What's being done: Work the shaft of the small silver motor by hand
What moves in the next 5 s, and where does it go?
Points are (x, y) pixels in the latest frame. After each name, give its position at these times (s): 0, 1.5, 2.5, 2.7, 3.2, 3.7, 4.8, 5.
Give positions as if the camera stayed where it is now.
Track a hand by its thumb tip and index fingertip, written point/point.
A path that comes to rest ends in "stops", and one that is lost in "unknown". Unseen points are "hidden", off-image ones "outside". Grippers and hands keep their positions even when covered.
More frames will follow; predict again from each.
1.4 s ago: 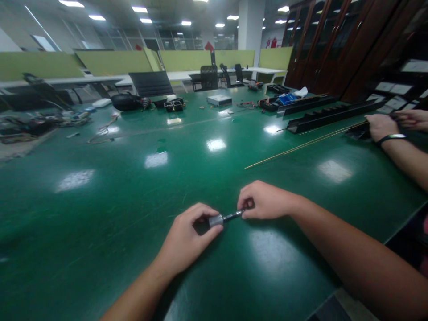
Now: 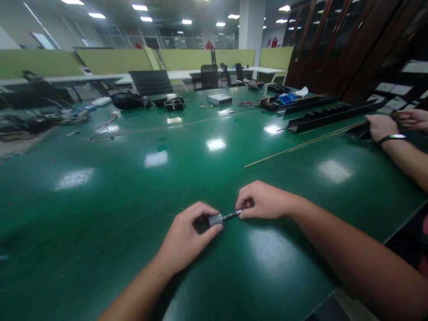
right hand: (241, 218)/(238, 214) (230, 224)/(226, 221) (252, 215)/(249, 212) (246, 218)/(242, 214) (243, 219)/(239, 213) (225, 221)/(224, 217) (228, 226)/(225, 221) (228, 225)/(225, 222)

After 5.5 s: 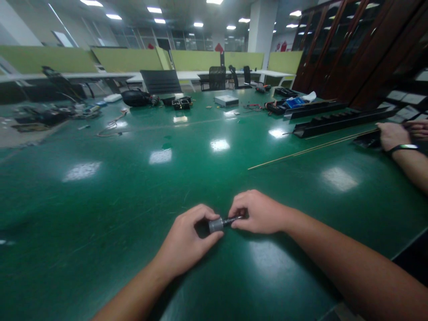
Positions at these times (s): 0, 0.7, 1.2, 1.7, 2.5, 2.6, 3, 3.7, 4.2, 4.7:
right hand: (233, 226)/(231, 222) (251, 220)/(247, 216) (231, 226)/(228, 223) (227, 228)/(225, 223) (232, 227)/(230, 222) (234, 226)/(232, 222) (253, 219)/(249, 216) (235, 226)/(233, 222) (227, 228)/(226, 223) (228, 227)/(225, 223)

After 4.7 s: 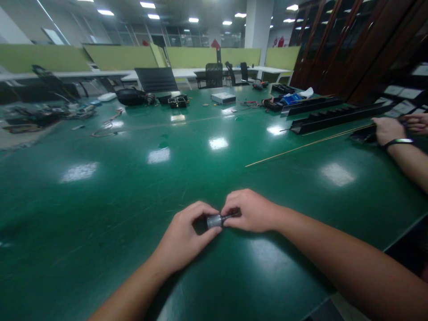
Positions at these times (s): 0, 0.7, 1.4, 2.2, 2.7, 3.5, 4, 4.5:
right hand: (225, 224)/(222, 220) (232, 222)/(230, 218) (248, 216)/(244, 212) (225, 225)/(223, 221) (225, 224)/(223, 220) (228, 224)/(226, 220) (238, 222)/(235, 218) (252, 215)/(248, 211)

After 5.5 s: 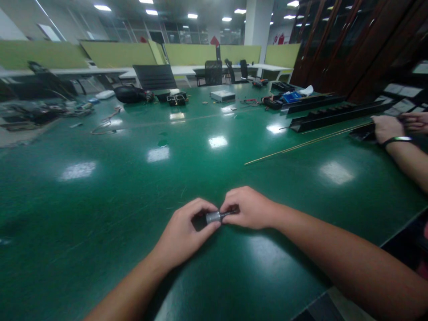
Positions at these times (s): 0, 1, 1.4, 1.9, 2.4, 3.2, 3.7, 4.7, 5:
right hand: (223, 221)/(221, 217) (245, 215)/(241, 212) (243, 216)/(240, 212) (224, 220)/(223, 216) (226, 221)/(223, 215) (248, 212)/(244, 208) (245, 215)/(241, 210) (224, 221)/(221, 217) (229, 220)/(226, 215)

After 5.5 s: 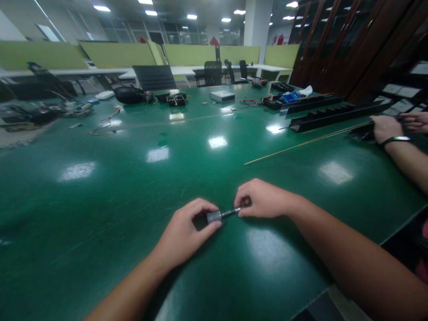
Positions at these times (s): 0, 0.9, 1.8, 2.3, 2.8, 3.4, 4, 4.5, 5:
right hand: (241, 215)/(237, 212) (244, 215)/(239, 211) (226, 220)/(222, 217) (228, 220)/(224, 215) (228, 219)/(225, 215) (240, 216)/(236, 214) (243, 216)/(239, 213) (226, 220)/(224, 217) (226, 219)/(224, 216)

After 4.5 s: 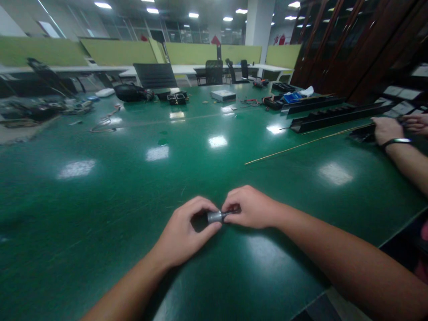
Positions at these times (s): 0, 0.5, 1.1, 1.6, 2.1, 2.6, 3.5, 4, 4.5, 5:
right hand: (226, 220)/(224, 216) (226, 219)/(224, 216) (226, 219)/(224, 216) (226, 218)/(224, 215) (227, 219)/(225, 216) (228, 217)/(226, 212) (240, 214)/(237, 210) (225, 218)/(223, 216) (226, 219)/(223, 215) (237, 216)/(235, 213)

